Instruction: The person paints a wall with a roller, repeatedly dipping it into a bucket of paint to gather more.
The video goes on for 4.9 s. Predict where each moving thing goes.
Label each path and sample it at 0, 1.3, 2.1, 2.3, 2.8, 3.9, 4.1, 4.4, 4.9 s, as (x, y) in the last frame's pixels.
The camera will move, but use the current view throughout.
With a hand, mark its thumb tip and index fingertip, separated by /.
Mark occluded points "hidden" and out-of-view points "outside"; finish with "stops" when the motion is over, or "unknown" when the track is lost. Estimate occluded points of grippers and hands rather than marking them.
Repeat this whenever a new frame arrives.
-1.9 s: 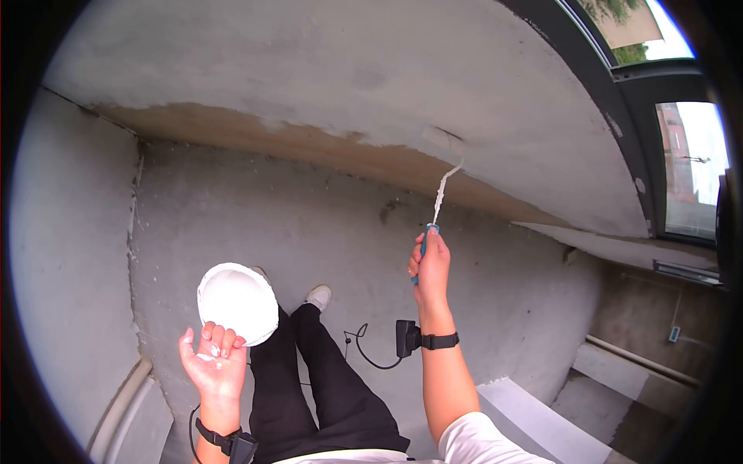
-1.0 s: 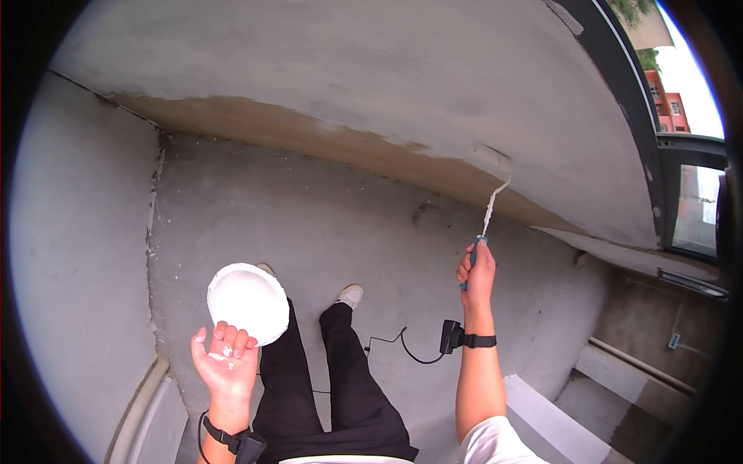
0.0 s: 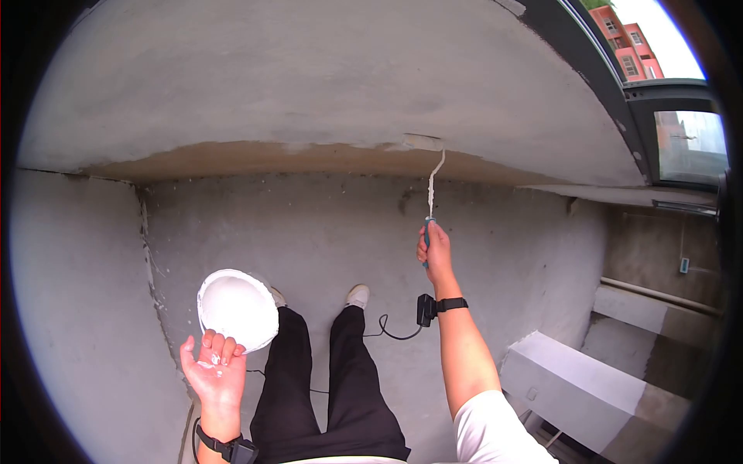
white paint bucket: (238, 310) (228, 313) (225, 313) (222, 316) (220, 314) (209, 328) (208, 330) (209, 327) (215, 426)
paint roller with blue handle: (431, 193) (403, 180) (395, 166) (378, 175) (379, 165) (354, 137) (366, 104) (355, 145) (418, 171)
left hand: (190, 334)/(205, 348) (190, 337)/(205, 351) (186, 339)/(202, 353) (186, 338)/(202, 353) (186, 338)/(201, 353) (183, 346)/(198, 359) (183, 349)/(199, 360) (181, 356)/(197, 365) (169, 436)/(190, 442)
right hand: (435, 220)/(424, 231) (398, 216)/(387, 229) (385, 207)/(375, 223) (378, 213)/(368, 229) (374, 205)/(364, 221) (356, 190)/(345, 211) (359, 164)/(346, 188) (354, 179)/(349, 197) (450, 212)/(459, 214)

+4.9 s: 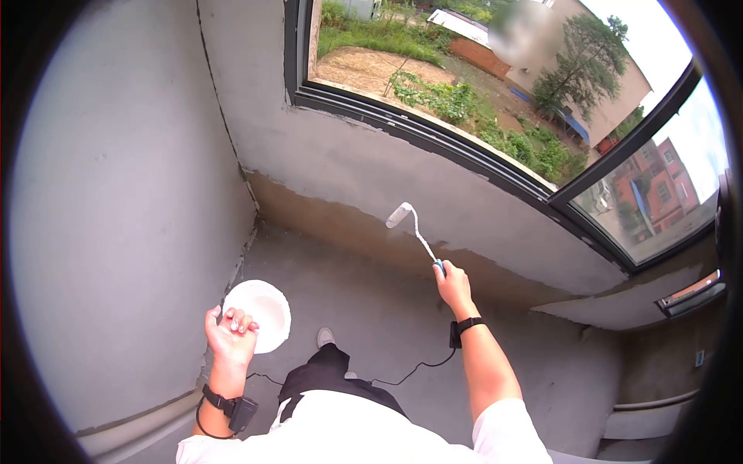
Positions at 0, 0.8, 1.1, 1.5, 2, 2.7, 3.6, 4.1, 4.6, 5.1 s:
white paint bucket: (257, 316) (197, 308) (182, 244) (190, 207) (204, 198) (202, 200) (215, 220) (295, 270) (374, 307) (396, 328)
paint roller with blue handle: (423, 241) (431, 256) (383, 214) (363, 170) (366, 176) (375, 181) (413, 242) (410, 302) (424, 350) (405, 346)
left hand: (218, 303)/(227, 316) (162, 281)/(171, 294) (167, 235)/(172, 245) (176, 198)/(178, 207) (191, 188)/(192, 197) (187, 189)/(188, 199) (201, 198)/(202, 209) (270, 212)/(271, 234) (349, 250)/(348, 274) (379, 274)/(379, 297)
right hand: (436, 265)/(444, 271) (436, 283)/(444, 291) (394, 238)/(405, 246) (376, 190)/(389, 197) (380, 197)/(393, 206) (379, 202)/(391, 212) (415, 265)/(410, 283) (420, 348)/(418, 353) (438, 399)/(442, 398) (413, 383)/(422, 387)

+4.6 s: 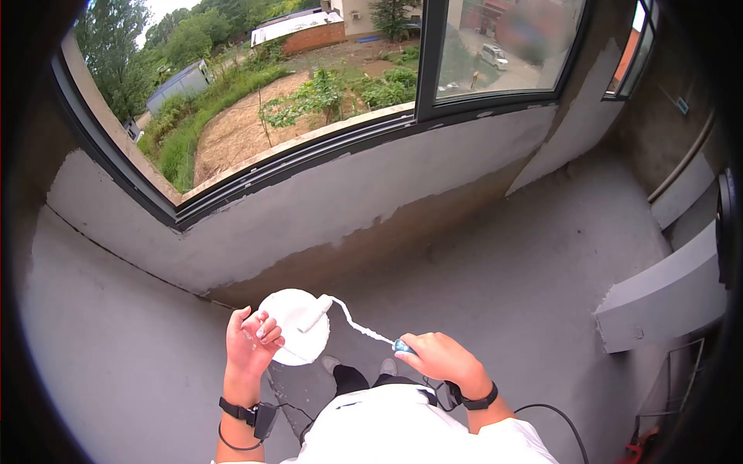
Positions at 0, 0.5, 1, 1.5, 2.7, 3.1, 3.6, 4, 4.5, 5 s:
white paint bucket: (293, 327) (311, 331) (316, 331) (320, 333) (329, 327) (332, 324) (330, 324) (325, 324) (307, 325) (266, 324)
paint roller with blue handle: (358, 327) (341, 335) (333, 333) (340, 340) (354, 331) (351, 332) (353, 330) (353, 332) (345, 332) (350, 316)
left hand: (247, 307)/(258, 321) (267, 308)/(279, 322) (271, 309)/(283, 322) (268, 312)/(280, 324) (271, 307)/(285, 318) (276, 304)/(290, 317) (276, 303)/(290, 316) (271, 305)/(283, 316) (263, 307)/(274, 317) (257, 310)/(266, 319)
right hand: (398, 354)/(409, 350) (371, 355)/(385, 353) (365, 355)/(365, 355) (380, 357)/(386, 358) (395, 354)/(393, 340) (399, 354)/(394, 338) (398, 353)/(393, 336) (398, 353)/(390, 337) (393, 350)/(386, 332) (388, 330)/(398, 325)

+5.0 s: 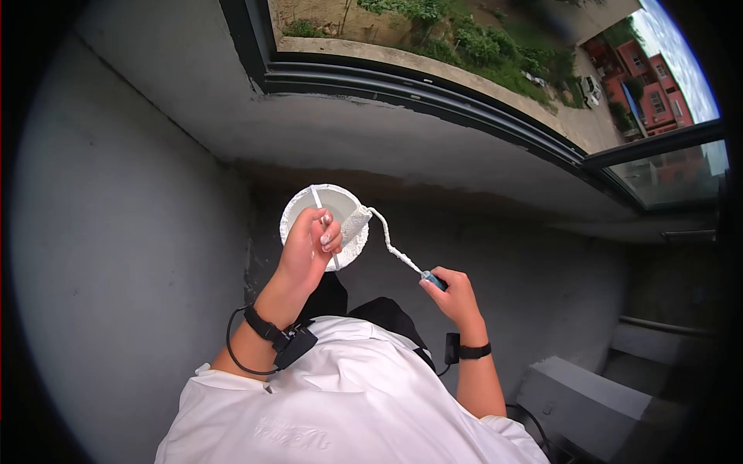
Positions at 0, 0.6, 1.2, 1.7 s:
white paint bucket: (324, 227) (321, 227) (291, 223) (311, 232)
paint roller with blue handle: (392, 249) (385, 226) (373, 201) (402, 227)
left hand: (321, 208)/(327, 222) (307, 197)/(315, 214) (286, 195)/(296, 210) (318, 212)/(327, 231)
right hand: (421, 283)/(429, 282) (419, 255)/(428, 258) (415, 215)/(434, 212) (446, 244)/(458, 240)

